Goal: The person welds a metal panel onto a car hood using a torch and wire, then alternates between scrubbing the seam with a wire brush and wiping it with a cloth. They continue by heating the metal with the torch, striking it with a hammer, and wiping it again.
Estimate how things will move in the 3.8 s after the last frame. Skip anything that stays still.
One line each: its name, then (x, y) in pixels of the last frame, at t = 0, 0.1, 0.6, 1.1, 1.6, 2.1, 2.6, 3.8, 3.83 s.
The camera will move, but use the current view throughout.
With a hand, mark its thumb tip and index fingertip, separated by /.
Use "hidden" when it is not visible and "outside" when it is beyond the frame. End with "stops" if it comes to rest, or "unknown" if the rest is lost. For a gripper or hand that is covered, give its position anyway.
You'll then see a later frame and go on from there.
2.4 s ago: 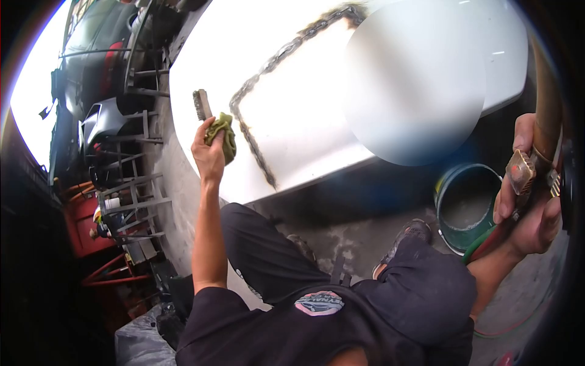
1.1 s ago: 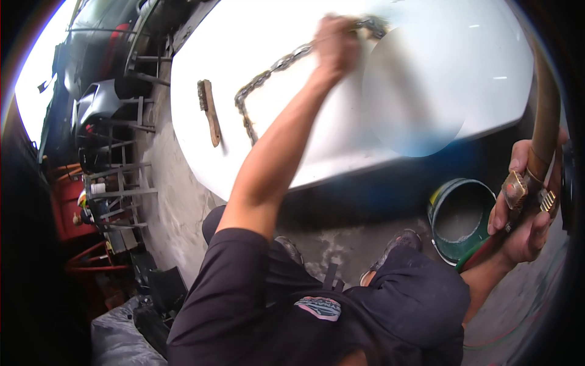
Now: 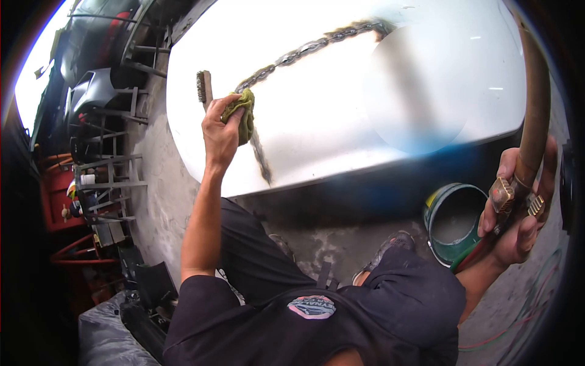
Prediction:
brass gas welding torch: (537, 119) (535, 117) (529, 107) (519, 102) (465, 94) (389, 137) (370, 122) stops
green cloth: (242, 114) (244, 110) (360, 47) (241, 119) (252, 130) (248, 132) (253, 135) stops
left hand: (239, 110)/(241, 98) (241, 105)/(244, 93) (359, 37)/(360, 34) (234, 111)/(237, 103) (237, 130)/(238, 116) (230, 133)/(231, 119) (235, 135)/(236, 122) (238, 133)/(241, 119) (238, 133)/(241, 119)
right hand: (532, 220)/(540, 131) (530, 220)/(538, 129) (528, 210)/(533, 122) (511, 225)/(531, 136) (453, 276)/(488, 162) (407, 195)/(405, 145) (388, 174)/(387, 138) stops

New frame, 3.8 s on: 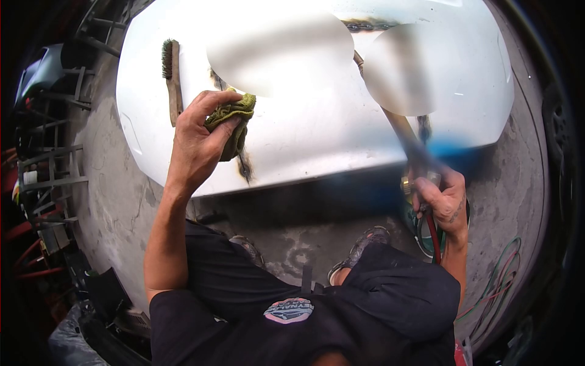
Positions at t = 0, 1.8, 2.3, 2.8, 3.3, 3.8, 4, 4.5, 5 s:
brass gas welding torch: (400, 126) (391, 108) (391, 108) (389, 106) (404, 92) (452, 84) (465, 96) (486, 97) (500, 113)
green cloth: (234, 122) (234, 117) (235, 116) (236, 113) (239, 96) (321, 96) stops
wooden wire brush: (173, 81) (173, 81) (173, 81) (173, 81) (173, 81) (173, 77) (188, 61) (322, 38) (270, 46)
left hand: (236, 118)/(240, 100) (236, 113)/(241, 97) (237, 112)/(243, 97) (239, 112)/(243, 97) (245, 102)/(246, 82) (182, 91)/(166, 92) (182, 90)/(179, 86) (289, 49)/(282, 65) (255, 57)/(254, 73)
right hand: (418, 182)/(413, 145) (418, 182)/(413, 144) (419, 182)/(413, 144) (418, 182)/(414, 145) (439, 187)/(432, 141) (472, 191)/(466, 136) (478, 195)/(475, 139) (495, 196)/(493, 144) (504, 205)/(502, 152)

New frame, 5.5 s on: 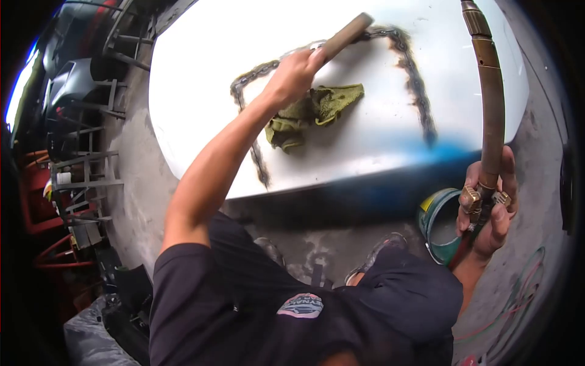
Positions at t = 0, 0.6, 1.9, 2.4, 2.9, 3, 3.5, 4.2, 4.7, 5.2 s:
brass gas welding torch: (492, 101) (496, 129) (509, 155) (509, 154) (509, 133) (513, 140) (501, 135) (453, 223) (416, 137) (408, 166)
green cloth: (311, 112) (311, 112) (240, 134) (271, 133) (396, 39) (338, 44) (282, 190) hidden hidden hidden
wooden wire brush: (339, 40) (220, 95) (225, 90) stops
yellow-handled hammer: (236, 222) (236, 222) (236, 222) (236, 222) hidden hidden hidden (220, 224) (189, 219) (152, 212)
left hand: (310, 57)/(303, 77) (248, 115)/(235, 95) (224, 130)/(220, 116) (256, 148)/(256, 129) (365, 42)/(365, 40) (324, 50)/(324, 48) (266, 202)/(277, 182) (209, 220)/(211, 228) (210, 224)/(216, 230) (159, 215)/(160, 218)
right hand: (501, 210)/(501, 142) (497, 225)/(503, 154) (508, 231)/(510, 160) (503, 240)/(509, 164) (506, 232)/(512, 159) (507, 239)/(514, 164) (500, 226)/(507, 153) (459, 236)/(475, 181) (431, 239)/(439, 175) (420, 207)/(415, 168)

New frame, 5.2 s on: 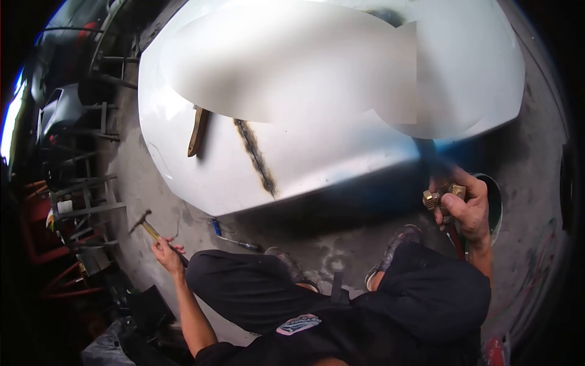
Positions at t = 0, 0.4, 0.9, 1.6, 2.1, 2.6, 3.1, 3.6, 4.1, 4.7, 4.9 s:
brass gas welding torch: (428, 156) (419, 150) (407, 133) (398, 119) (396, 116) (392, 114) (423, 163) (422, 159) (421, 155) stops
yellow-handled hammer: (155, 234) (201, 104) (274, 54) (281, 47) stops
left hand: (162, 237)/(164, 239) (201, 131)/(198, 113) (271, 73)/(266, 59) (270, 69)/(267, 52) (270, 67)/(273, 48) (269, 69)/(271, 50) stops
right hand: (446, 199)/(435, 157) (433, 187)/(421, 150) (431, 184)/(419, 147) stops

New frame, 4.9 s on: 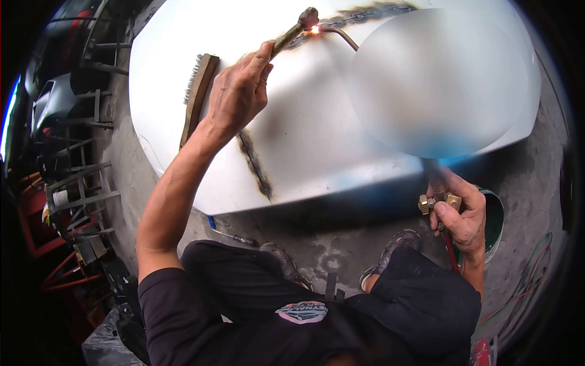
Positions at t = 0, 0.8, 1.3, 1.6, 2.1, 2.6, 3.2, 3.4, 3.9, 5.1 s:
brass gas welding torch: (433, 174) (467, 192) (477, 181) (481, 180) (481, 181) (485, 183) (483, 192) (498, 225) (501, 154) (539, 125)
yellow-handled hammer: (287, 38) (292, 39) (285, 27) (279, 30) (264, 24) (271, 54) (213, 230) (206, 231) hidden hidden
left hand: (267, 67)/(271, 43) (279, 67)/(278, 42) (272, 65)/(272, 38) (265, 67)/(264, 47) (254, 56)/(250, 39) (253, 83)/(258, 62) (217, 249)/(212, 247) (210, 232)/(201, 231) (284, 248)/(297, 222) (249, 77)/(253, 62)
right hand: (439, 210)/(433, 164) (469, 225)/(470, 167) (478, 223)/(482, 168) (480, 228)/(485, 169) (482, 228)/(486, 170) (484, 231)/(491, 171) (483, 240)/(492, 172) (497, 241)/(502, 177) (480, 281)/(505, 200) (532, 232)/(537, 165)

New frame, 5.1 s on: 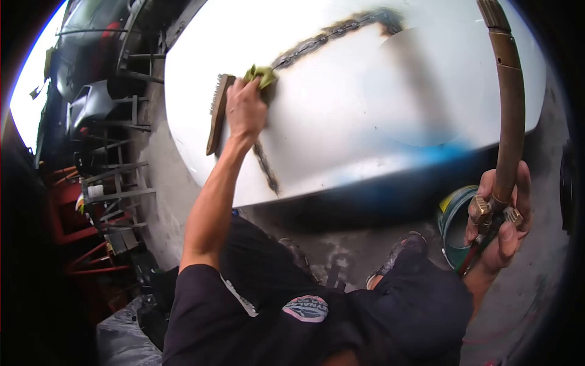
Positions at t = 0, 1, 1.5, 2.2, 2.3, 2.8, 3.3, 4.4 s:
brass gas welding torch: (511, 101) (519, 114) (535, 128) (528, 117) (526, 110) (528, 134) (530, 134) (533, 137)
green cloth: (261, 79) (281, 66) (434, 70) (379, 24) (378, 22) (237, 131) (322, 36) (360, 25)
left hand: (254, 93)/(257, 80) (279, 76)/(284, 65) (414, 76)/(427, 66) (382, 36)/(386, 31) (368, 35)/(372, 30) (226, 131)/(226, 121) (332, 44)/(333, 42) (356, 37)/(357, 35)
right hand: (509, 229)/(519, 151) (513, 234)/(526, 156) (522, 240)/(533, 163) (520, 231)/(528, 150) (516, 230)/(526, 148) (522, 229)/(530, 157) (523, 235)/(530, 157) (524, 245)/(530, 162)

